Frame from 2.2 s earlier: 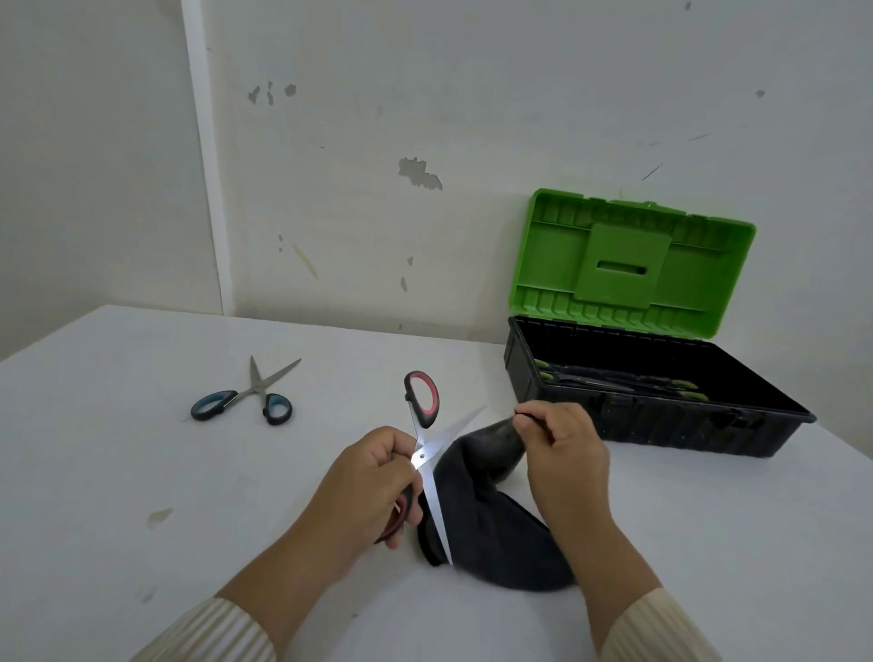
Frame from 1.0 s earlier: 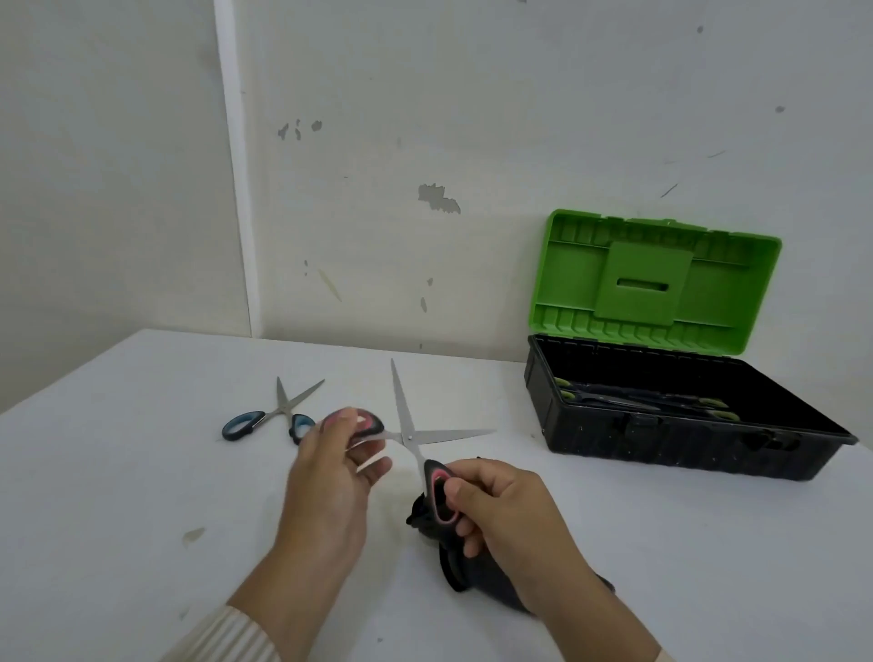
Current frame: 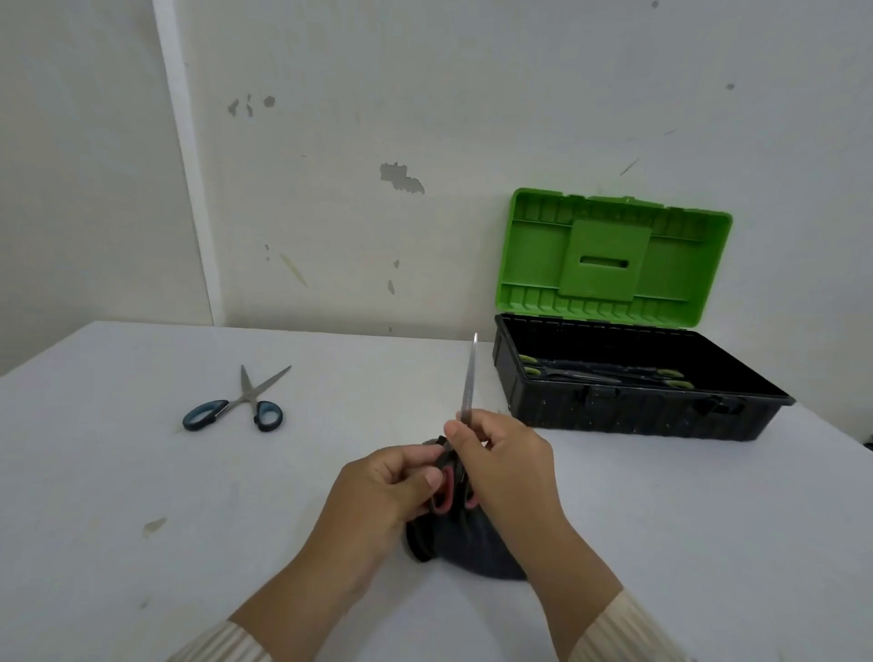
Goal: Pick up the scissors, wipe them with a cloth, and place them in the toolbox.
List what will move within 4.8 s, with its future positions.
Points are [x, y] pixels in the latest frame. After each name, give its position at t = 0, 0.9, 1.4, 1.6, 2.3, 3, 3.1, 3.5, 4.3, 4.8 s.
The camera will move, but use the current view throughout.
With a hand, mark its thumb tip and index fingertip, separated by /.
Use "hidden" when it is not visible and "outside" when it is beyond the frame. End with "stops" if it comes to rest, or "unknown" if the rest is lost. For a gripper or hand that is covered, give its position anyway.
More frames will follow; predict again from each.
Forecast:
red-handled scissors: [464, 430] [676, 341] hidden hidden hidden hidden hidden hidden hidden hidden
blue-handled scissors: [248, 397] [248, 397] [248, 397] [248, 397] [249, 400] [386, 411] [393, 408] [387, 421] [415, 448] [417, 452]
dark grey cloth: [467, 539] [467, 539] [467, 539] [467, 539] [451, 512] [433, 504] [432, 505] [438, 506] [452, 515] [456, 519]
left hand: [433, 476]/[446, 452] [618, 468]/[600, 434] [612, 462]/[593, 429] [606, 465]/[592, 435] [229, 417]/[223, 394] [366, 444]/[380, 427] [373, 446]/[390, 422] [379, 432]/[382, 445] [405, 449]/[395, 468] [411, 453]/[398, 472]
right hand: [449, 418]/[447, 420] [685, 346]/[678, 347] [667, 374]/[657, 380] [663, 345]/[644, 341] [405, 467]/[403, 448] [423, 417]/[422, 449] [415, 427]/[421, 454] [418, 442]/[421, 462] [422, 433]/[409, 424] [427, 431]/[417, 429]

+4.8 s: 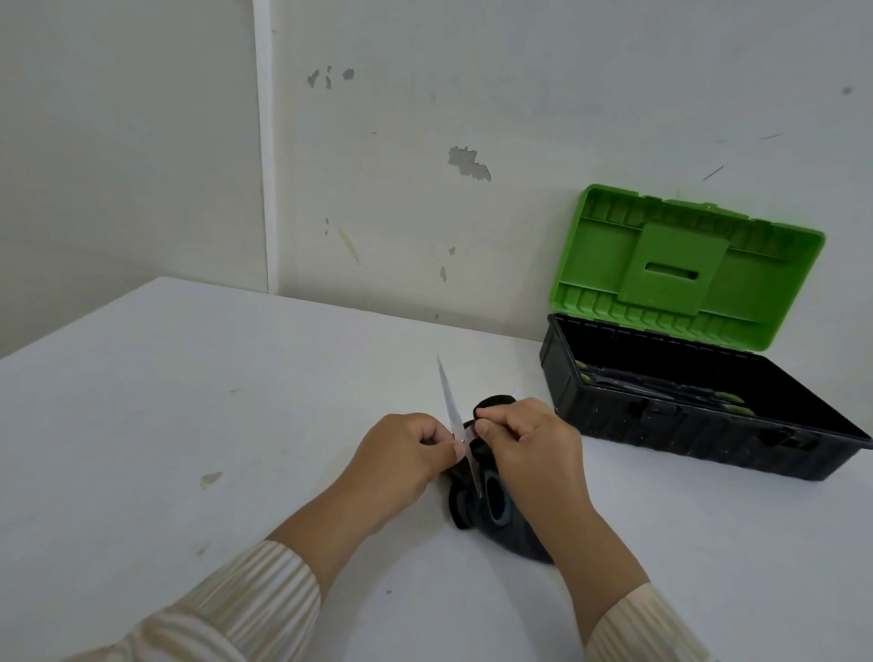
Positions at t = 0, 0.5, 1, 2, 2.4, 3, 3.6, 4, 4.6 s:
blue-handled scissors: [464, 442] [466, 448] [466, 443] [452, 404] [412, 406] [458, 439] stops
dark grey cloth: [505, 516] [517, 503] [509, 510] [506, 509] [513, 494] [504, 513] [485, 511] [517, 498] [515, 494]
left hand: [463, 443]/[448, 461] [464, 449]/[452, 468] [461, 446]/[448, 464] [427, 404]/[433, 407] [409, 401]/[417, 407] [451, 451]/[464, 442] stops
right hand: [480, 423]/[470, 420] [514, 407]/[505, 399] [487, 425]/[478, 420] [484, 423]/[484, 452] [509, 415]/[509, 421] [478, 428]/[460, 425] [469, 434]/[447, 426] [527, 405]/[516, 391] [539, 402]/[528, 390]

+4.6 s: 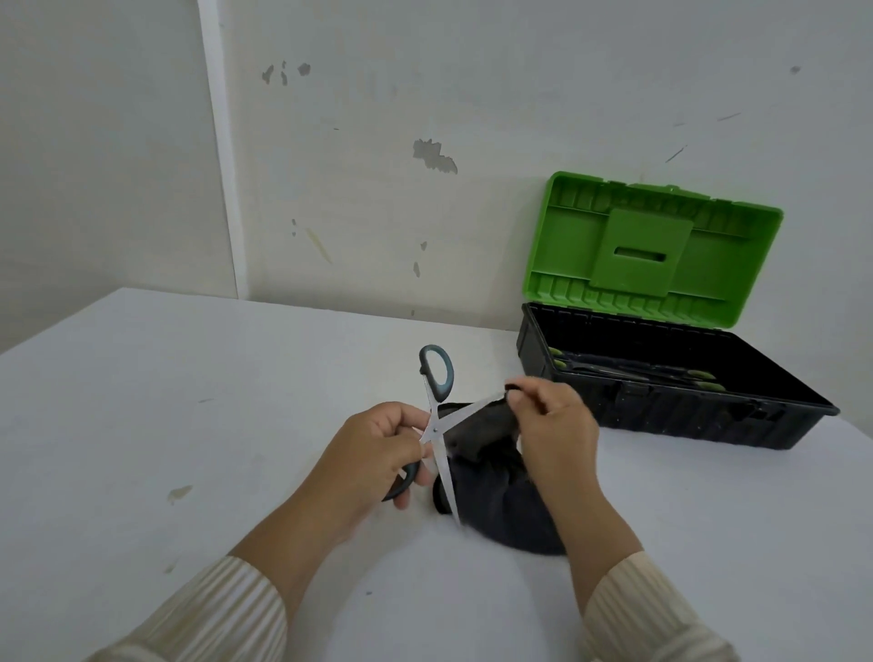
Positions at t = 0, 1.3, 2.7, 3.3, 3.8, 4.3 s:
blue-handled scissors: [435, 430] [418, 441] [441, 449] [432, 402] [423, 437] [434, 438]
dark grey cloth: [494, 485] [501, 481] [496, 487] [489, 498] [502, 480] [480, 506]
left hand: [421, 444]/[439, 430] [418, 447]/[410, 453] [433, 452]/[422, 468] [403, 404]/[418, 406] [416, 433]/[425, 444] [428, 462]/[443, 458]
right hand: [513, 391]/[501, 380] [517, 395]/[517, 364] [497, 397]/[485, 387] [460, 417]/[472, 446] [514, 398]/[514, 368] [445, 432]/[429, 432]

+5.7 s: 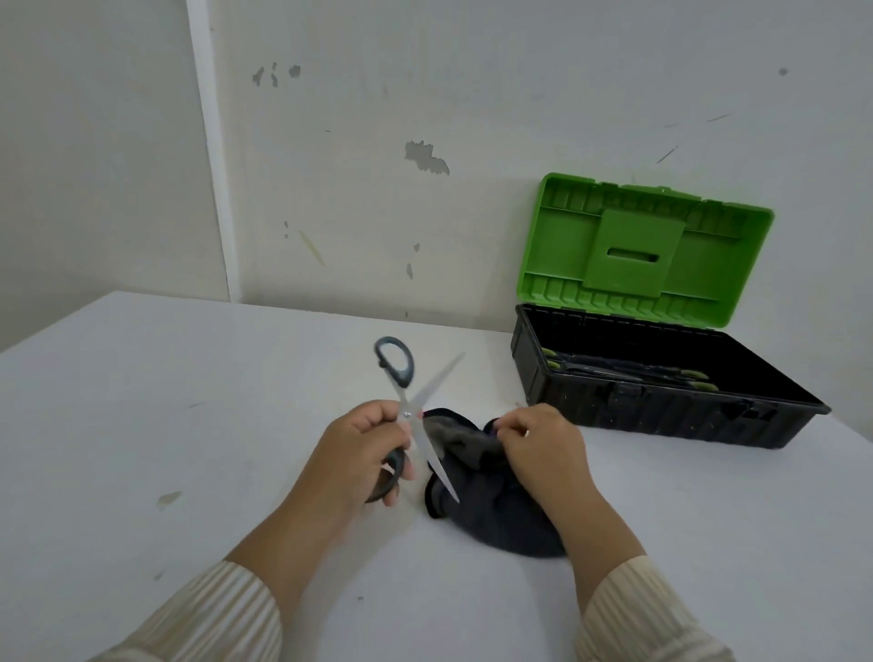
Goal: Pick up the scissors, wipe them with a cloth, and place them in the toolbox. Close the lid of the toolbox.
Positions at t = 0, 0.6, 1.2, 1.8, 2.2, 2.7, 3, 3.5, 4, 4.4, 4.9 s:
blue-handled scissors: [409, 414] [384, 407] [444, 389] [594, 406] [728, 349] hidden hidden hidden [697, 398] [697, 398] hidden
dark grey cloth: [491, 491] [453, 493] [493, 486] stops
green toolbox lid: [640, 251] [640, 251] [640, 251] [640, 251] [640, 251] [640, 251] [640, 251] [640, 251] [636, 252] [641, 249] [669, 329]
left hand: [403, 430]/[420, 432] [356, 377]/[358, 381] [413, 434]/[436, 426] [535, 447]/[535, 412] [649, 481]/[617, 444] [639, 455]/[610, 422] [635, 455]/[609, 426] [644, 375]/[634, 351] [596, 218]/[589, 173] [589, 208]/[590, 181] [621, 371]/[611, 325]
right hand: [508, 425]/[491, 427] [419, 448]/[406, 455] [454, 423]/[443, 420] [584, 390]/[578, 402] [727, 343]/[725, 351] [697, 394]/[705, 397] [708, 365]/[690, 369] [655, 374]/[643, 359] [637, 215]/[662, 178] [655, 208]/[671, 182] [691, 352]/[690, 307]

